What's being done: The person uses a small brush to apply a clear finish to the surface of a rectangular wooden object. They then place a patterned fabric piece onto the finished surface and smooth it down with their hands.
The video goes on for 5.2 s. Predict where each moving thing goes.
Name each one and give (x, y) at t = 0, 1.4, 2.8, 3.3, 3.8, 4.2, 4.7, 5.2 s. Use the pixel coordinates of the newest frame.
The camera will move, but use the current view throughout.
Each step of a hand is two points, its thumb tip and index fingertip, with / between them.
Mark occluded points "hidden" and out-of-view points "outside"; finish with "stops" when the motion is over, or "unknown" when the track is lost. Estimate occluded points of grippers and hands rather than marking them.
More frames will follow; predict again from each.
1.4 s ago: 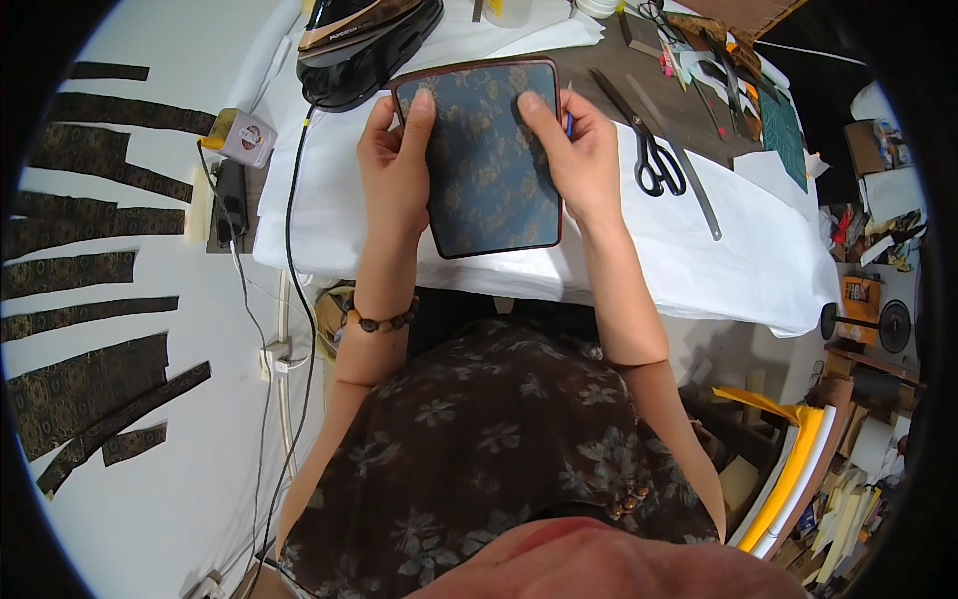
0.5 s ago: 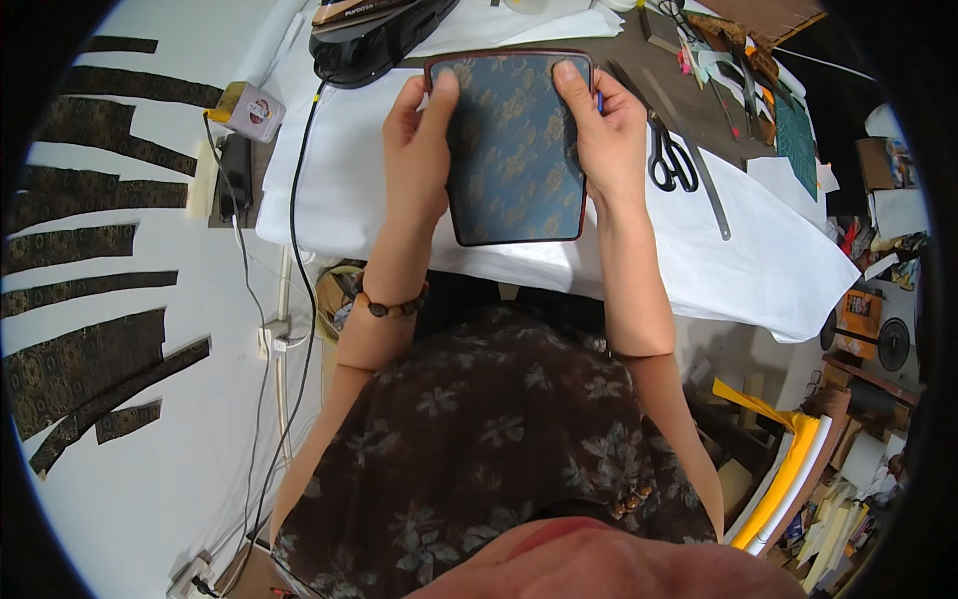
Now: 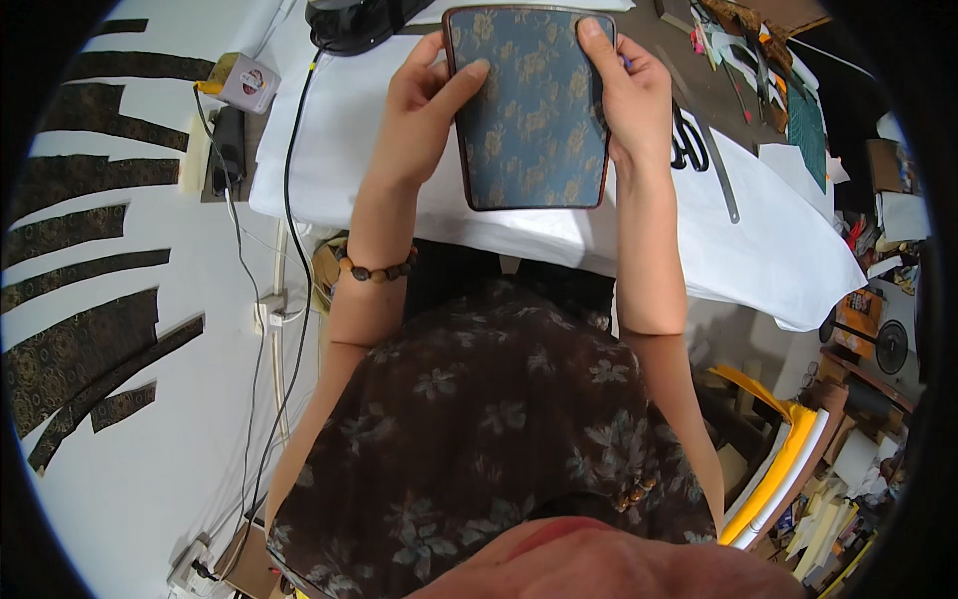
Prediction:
wooden tray with blue floral fabric: (531, 106) (565, 68) (556, 73) (559, 73) (550, 74) (542, 77) (544, 73) (525, 114)
small blue brush: (626, 61) hidden (674, 145) (674, 151) (672, 140) (664, 145) (672, 147) (635, 143)
left hand: (478, 65)/(478, 35) (539, 120)/(497, 69) (498, 113)/(462, 37) (490, 111)/(453, 36) (476, 108)/(437, 39) (481, 103)/(445, 51) (474, 99)/(441, 47) (478, 123)/(456, 101)
right hand: (585, 24)/(572, 52) (666, 57)/(651, 56) (651, 114)/(643, 101) (651, 120)/(647, 104) (645, 118)/(640, 100) (635, 116)/(630, 104) (643, 114)/(637, 101) (588, 131)/(597, 128)

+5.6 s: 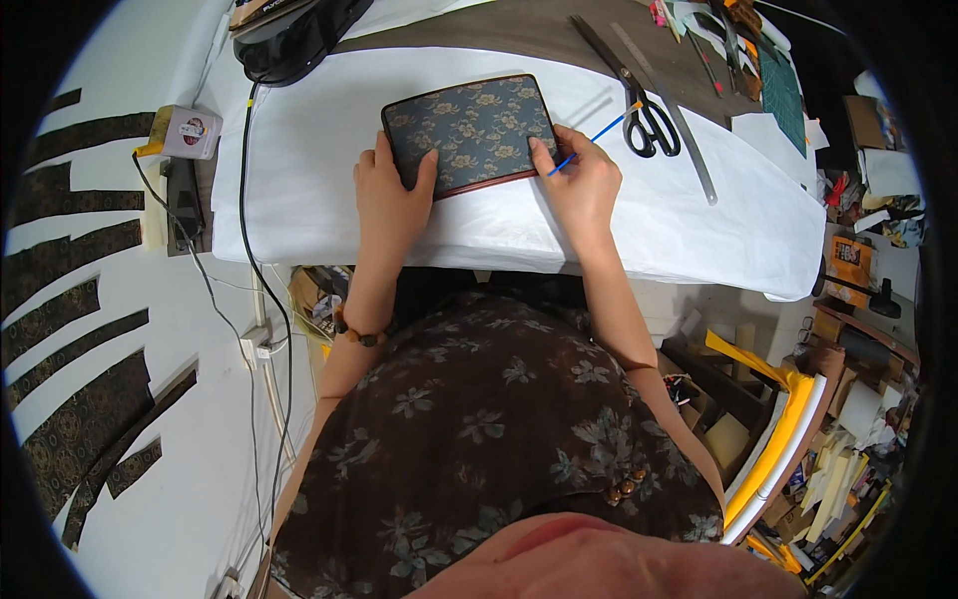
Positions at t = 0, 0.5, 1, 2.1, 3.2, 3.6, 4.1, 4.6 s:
small blue brush: (594, 139) (560, 127) (511, 132) outside hidden hidden hidden hidden
left hand: (432, 160)/(385, 135) (509, 199)/(484, 129) (494, 225)/(465, 142) (524, 174)/(547, 124) (527, 172)/(551, 126) (453, 162)/(470, 128) (442, 204)/(477, 177) (440, 207)/(476, 178)
right hand: (535, 143)/(559, 133) (537, 152)/(517, 129) (499, 166)/(480, 138) outside outside (517, 166)/(500, 138) (514, 185)/(482, 170) (518, 186)/(485, 170)

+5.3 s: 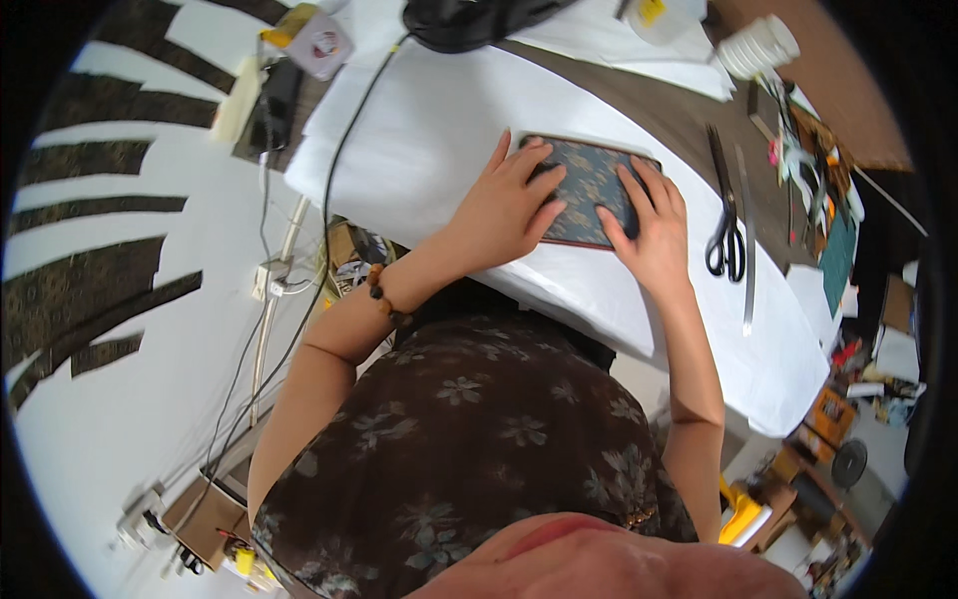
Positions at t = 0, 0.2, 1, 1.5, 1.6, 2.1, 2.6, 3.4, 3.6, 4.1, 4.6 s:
wooden tray with blue floral fabric: (588, 192) (588, 192) (588, 192) (588, 192) (588, 192) (582, 192) (617, 195) (649, 226) (648, 227) (646, 230) (626, 221)
left hand: (549, 202)/(556, 165) (367, 61)/(312, 41) (323, 49)/(282, 37) (304, 57)/(211, 58) (292, 68)/(228, 69) (532, 186)/(520, 148) (589, 163)/(554, 93) (601, 135)/(599, 120) (601, 136)/(597, 122) (589, 140)/(596, 117) (575, 144)/(574, 125)
right hand: (604, 212)/(624, 173) (622, 209)/(639, 174) (627, 212)/(645, 181) (623, 208)/(636, 179) (618, 209)/(630, 180) (624, 182)/(660, 164) (671, 197)/(704, 179) (733, 234)/(749, 210) (732, 236)/(748, 211) (739, 236)/(746, 210) (687, 209)/(708, 192)

